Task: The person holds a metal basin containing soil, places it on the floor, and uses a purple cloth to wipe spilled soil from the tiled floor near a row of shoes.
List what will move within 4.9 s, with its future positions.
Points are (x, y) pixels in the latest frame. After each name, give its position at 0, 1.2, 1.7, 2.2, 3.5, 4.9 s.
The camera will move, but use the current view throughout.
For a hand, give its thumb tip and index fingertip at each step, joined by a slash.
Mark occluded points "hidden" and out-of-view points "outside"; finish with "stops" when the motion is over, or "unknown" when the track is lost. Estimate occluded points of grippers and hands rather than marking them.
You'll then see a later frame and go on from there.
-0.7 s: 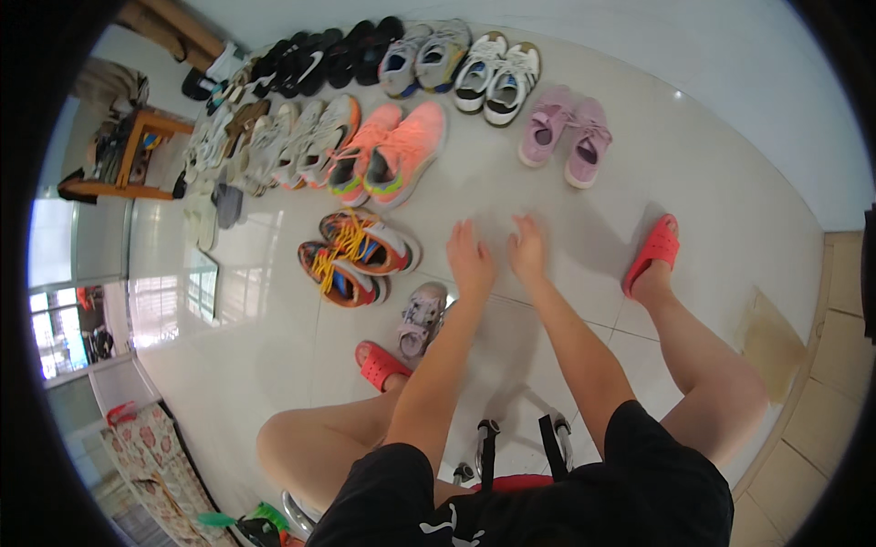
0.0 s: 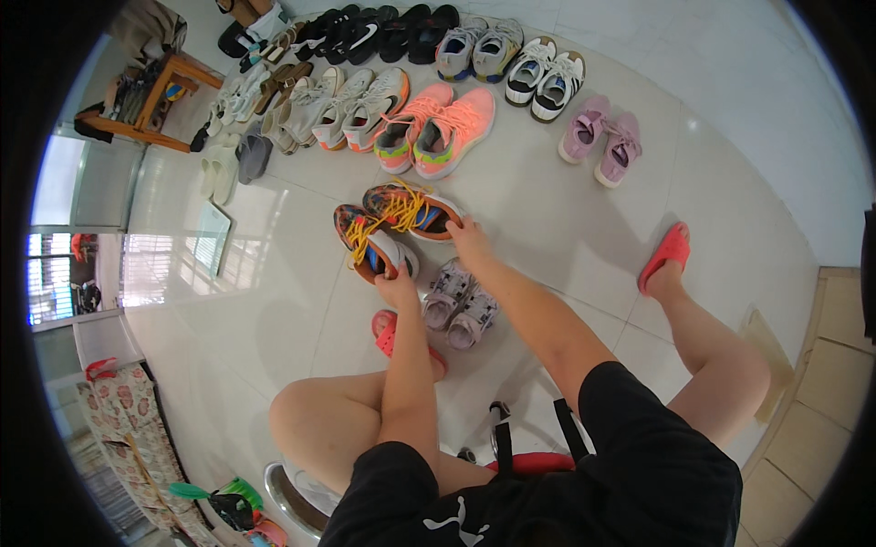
orange patterned sneaker with yellow laces: (374, 243) (495, 163) (496, 163) (495, 162) (502, 169) (502, 169)
orange patterned sneaker with yellow laces: (415, 212) (543, 188) (542, 189) (534, 207) (537, 183) (530, 180)
small lilac-grey strap sneaker: (446, 293) (446, 293) (446, 293) (446, 293) (458, 294) (580, 210)
small lilac-grey strap sneaker: (474, 317) (474, 317) (474, 317) (474, 317) (488, 318) (603, 225)
left hand: (403, 263)/(392, 272) (482, 216)/(468, 182) (481, 236)/(480, 201) (477, 244)/(476, 206) (450, 300)/(443, 303) (512, 220)/(483, 221)
right hand: (458, 239)/(452, 228) (524, 239)/(533, 223) (530, 244)/(536, 228) (517, 271)/(521, 256) (446, 342)/(451, 325) (565, 247)/(597, 229)

